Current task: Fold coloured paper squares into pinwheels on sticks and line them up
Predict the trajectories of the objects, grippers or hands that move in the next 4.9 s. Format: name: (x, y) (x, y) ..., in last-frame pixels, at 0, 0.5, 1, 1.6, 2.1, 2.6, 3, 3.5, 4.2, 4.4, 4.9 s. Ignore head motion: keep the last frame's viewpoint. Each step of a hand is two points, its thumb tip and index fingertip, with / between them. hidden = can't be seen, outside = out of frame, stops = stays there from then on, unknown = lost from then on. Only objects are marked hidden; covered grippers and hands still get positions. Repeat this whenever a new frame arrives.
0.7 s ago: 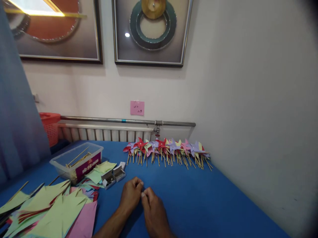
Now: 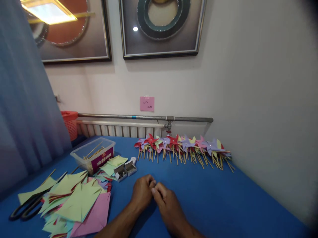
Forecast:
pale yellow-green paper square: (80, 202) (80, 202) (80, 202) (80, 202) (80, 202) (84, 199) (79, 199) (95, 180) (169, 177) (163, 180) (161, 180)
left hand: (153, 181)/(154, 187) (152, 181)/(153, 186) (151, 178)/(152, 185) (133, 186)/(136, 189) (67, 229)/(69, 219) (74, 214)/(79, 212) (60, 193)/(63, 191) (95, 180)/(98, 179) (158, 170)/(158, 168) (153, 167)/(152, 171) (158, 174)/(154, 176)
right hand: (153, 188)/(153, 198) (151, 189)/(156, 202) (150, 190)/(156, 203) (154, 186)/(160, 198) (154, 186)/(161, 198) (154, 187)/(162, 198) (154, 186)/(162, 198) (151, 187)/(155, 200) (169, 172)/(167, 170) (165, 175)/(161, 172) (166, 174)/(162, 175)

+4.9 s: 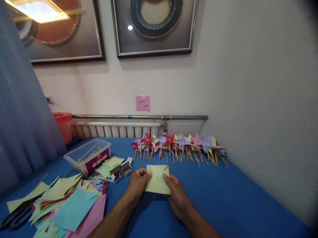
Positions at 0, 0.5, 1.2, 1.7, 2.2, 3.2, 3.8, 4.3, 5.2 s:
left hand: (155, 173)/(151, 175) (150, 168)/(147, 172) (151, 171)/(148, 172) (153, 174)/(153, 176) (148, 168)/(145, 170) (148, 174)/(155, 176) (153, 172)/(156, 170) (156, 172)/(152, 174) (156, 174)/(153, 176)
right hand: (162, 173)/(159, 174) (165, 172)/(164, 165) (159, 175)/(160, 180) (161, 173)/(162, 179) (160, 174)/(158, 178) (159, 175)/(160, 179) (160, 174)/(163, 181) (158, 177)/(158, 185) (156, 181)/(158, 186)

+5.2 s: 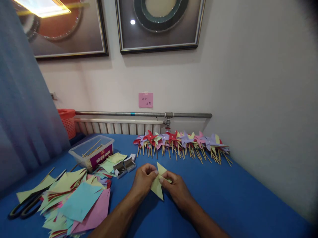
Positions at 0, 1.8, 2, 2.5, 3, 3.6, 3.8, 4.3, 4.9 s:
left hand: (159, 171)/(156, 172) (157, 170)/(156, 173) (157, 169)/(156, 172) (157, 168)/(155, 166) (158, 167)/(156, 172) (155, 168)/(154, 174) stops

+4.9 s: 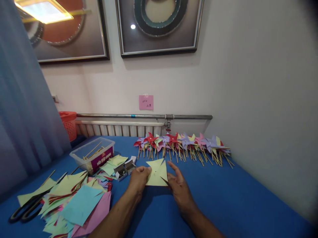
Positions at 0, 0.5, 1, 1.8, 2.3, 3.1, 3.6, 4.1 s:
right hand: (166, 173)/(166, 163) (160, 178)/(161, 179) (160, 178)/(162, 184) (164, 175)/(165, 181) (165, 174)/(166, 180) (163, 177)/(168, 183) (163, 181)/(166, 186) (163, 174)/(166, 163)

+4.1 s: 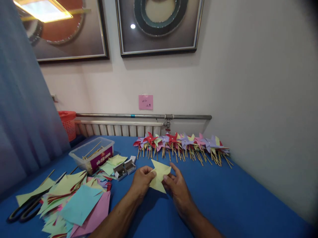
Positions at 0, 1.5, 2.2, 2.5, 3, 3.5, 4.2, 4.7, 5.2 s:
pale yellow-green paper square: (160, 176) (164, 178) (166, 176) (164, 175) (163, 177) (163, 177) (163, 184) stops
left hand: (158, 171)/(154, 175) (160, 177)/(158, 172) (164, 181)/(165, 181) (161, 178)/(162, 182) (159, 179)/(160, 183) (157, 177)/(157, 181) (156, 175)/(162, 177) (158, 178)/(163, 178) (157, 179)/(164, 178)
right hand: (163, 174)/(165, 163) (164, 175)/(161, 173) (164, 174)/(161, 171) (161, 175)/(159, 169) (161, 177)/(158, 171) (161, 177)/(159, 172) (159, 181)/(159, 182) (162, 179)/(160, 181) (163, 176)/(163, 180)

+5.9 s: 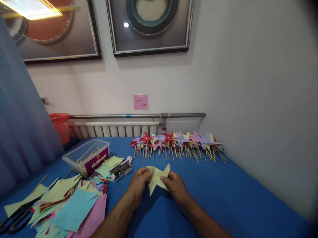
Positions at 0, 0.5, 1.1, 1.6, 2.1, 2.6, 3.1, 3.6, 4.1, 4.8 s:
left hand: (155, 168)/(153, 175) (162, 179)/(158, 174) (156, 174)/(154, 175) (116, 171)/(118, 172) (117, 171)/(116, 174) (119, 171)/(118, 175) (116, 170)/(116, 170) (125, 167)/(128, 169) (143, 179)/(144, 182) (146, 179)/(145, 181)

